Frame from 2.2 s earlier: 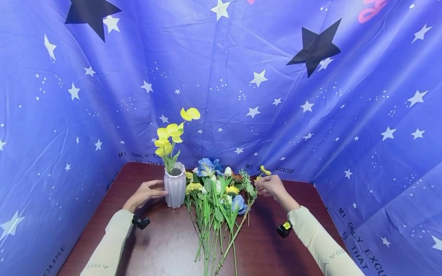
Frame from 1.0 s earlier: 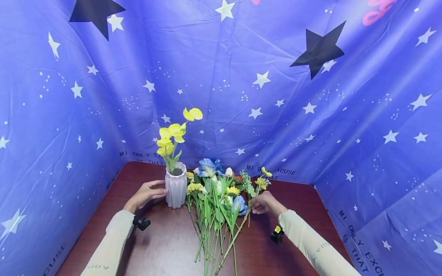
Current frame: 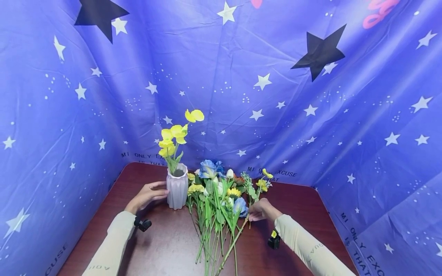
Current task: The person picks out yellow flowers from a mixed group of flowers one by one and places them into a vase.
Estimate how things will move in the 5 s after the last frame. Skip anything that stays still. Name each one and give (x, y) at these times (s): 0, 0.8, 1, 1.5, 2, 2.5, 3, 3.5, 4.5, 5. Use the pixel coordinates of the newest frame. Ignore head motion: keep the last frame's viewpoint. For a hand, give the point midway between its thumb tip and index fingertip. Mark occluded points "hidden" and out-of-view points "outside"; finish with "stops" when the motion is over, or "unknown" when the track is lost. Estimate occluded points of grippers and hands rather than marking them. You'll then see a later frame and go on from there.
branched yellow poppy stem: (249, 215) (249, 215) (248, 215) (248, 213) (249, 211) (249, 208) (250, 206) (252, 203) (249, 195) (247, 191)
right hand: (255, 214) (254, 215) (253, 215) (253, 213) (253, 209) (254, 205) (255, 203) (256, 199) (254, 191) (252, 190)

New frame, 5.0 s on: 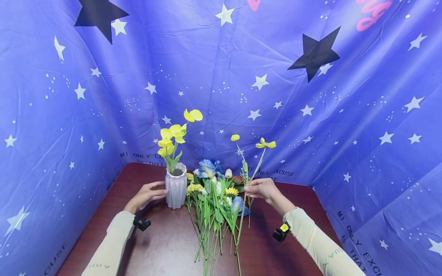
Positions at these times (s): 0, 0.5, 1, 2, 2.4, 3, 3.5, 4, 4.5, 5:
branched yellow poppy stem: (245, 190) (245, 185) (246, 181) (248, 161) (244, 153) (241, 142) (236, 128) (228, 123) (220, 123) (216, 125)
right hand: (251, 189) (252, 185) (253, 181) (254, 163) (251, 154) (247, 143) (242, 130) (236, 121) (227, 121) (222, 125)

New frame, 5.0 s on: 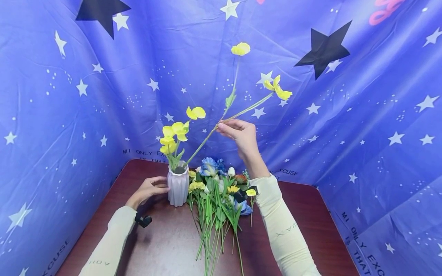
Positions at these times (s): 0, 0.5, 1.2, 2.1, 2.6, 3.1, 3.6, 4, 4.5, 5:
branched yellow poppy stem: (219, 123) (215, 126) (204, 135) (200, 136) (192, 142) (187, 145) (184, 150) (184, 152) stops
right hand: (225, 124) (222, 127) (210, 135) (206, 138) (197, 143) (192, 146) (190, 150) stops

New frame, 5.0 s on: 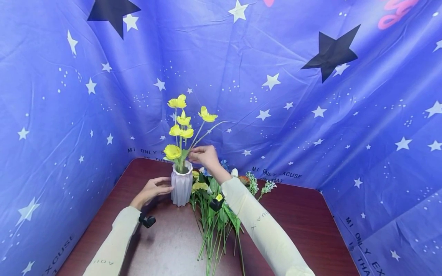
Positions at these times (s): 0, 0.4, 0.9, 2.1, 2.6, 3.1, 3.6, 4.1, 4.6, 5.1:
right hand: (194, 153) (197, 154) (202, 156) (209, 189) (211, 213) (213, 226) (213, 232) (212, 234) stops

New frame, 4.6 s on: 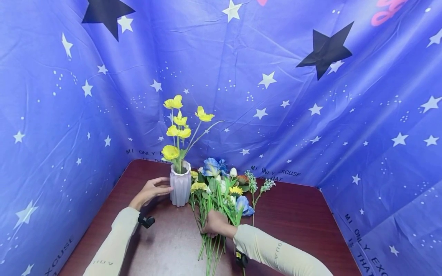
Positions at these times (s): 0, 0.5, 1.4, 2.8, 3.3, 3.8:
right hand: (209, 234) (209, 235) (209, 233) (208, 229) (211, 228) (214, 226)

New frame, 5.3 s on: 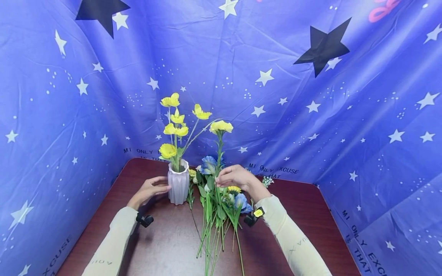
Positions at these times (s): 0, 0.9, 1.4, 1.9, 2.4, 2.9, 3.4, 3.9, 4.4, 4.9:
pale yellow carnation stem: (219, 159) (225, 141) (217, 138) (205, 140) (195, 143) (188, 146) (186, 151) (185, 153) (185, 151) (187, 149)
right hand: (223, 180) (222, 156) (212, 152) (201, 154) (192, 156) (189, 161) (187, 166) (188, 169) (188, 167) (188, 165)

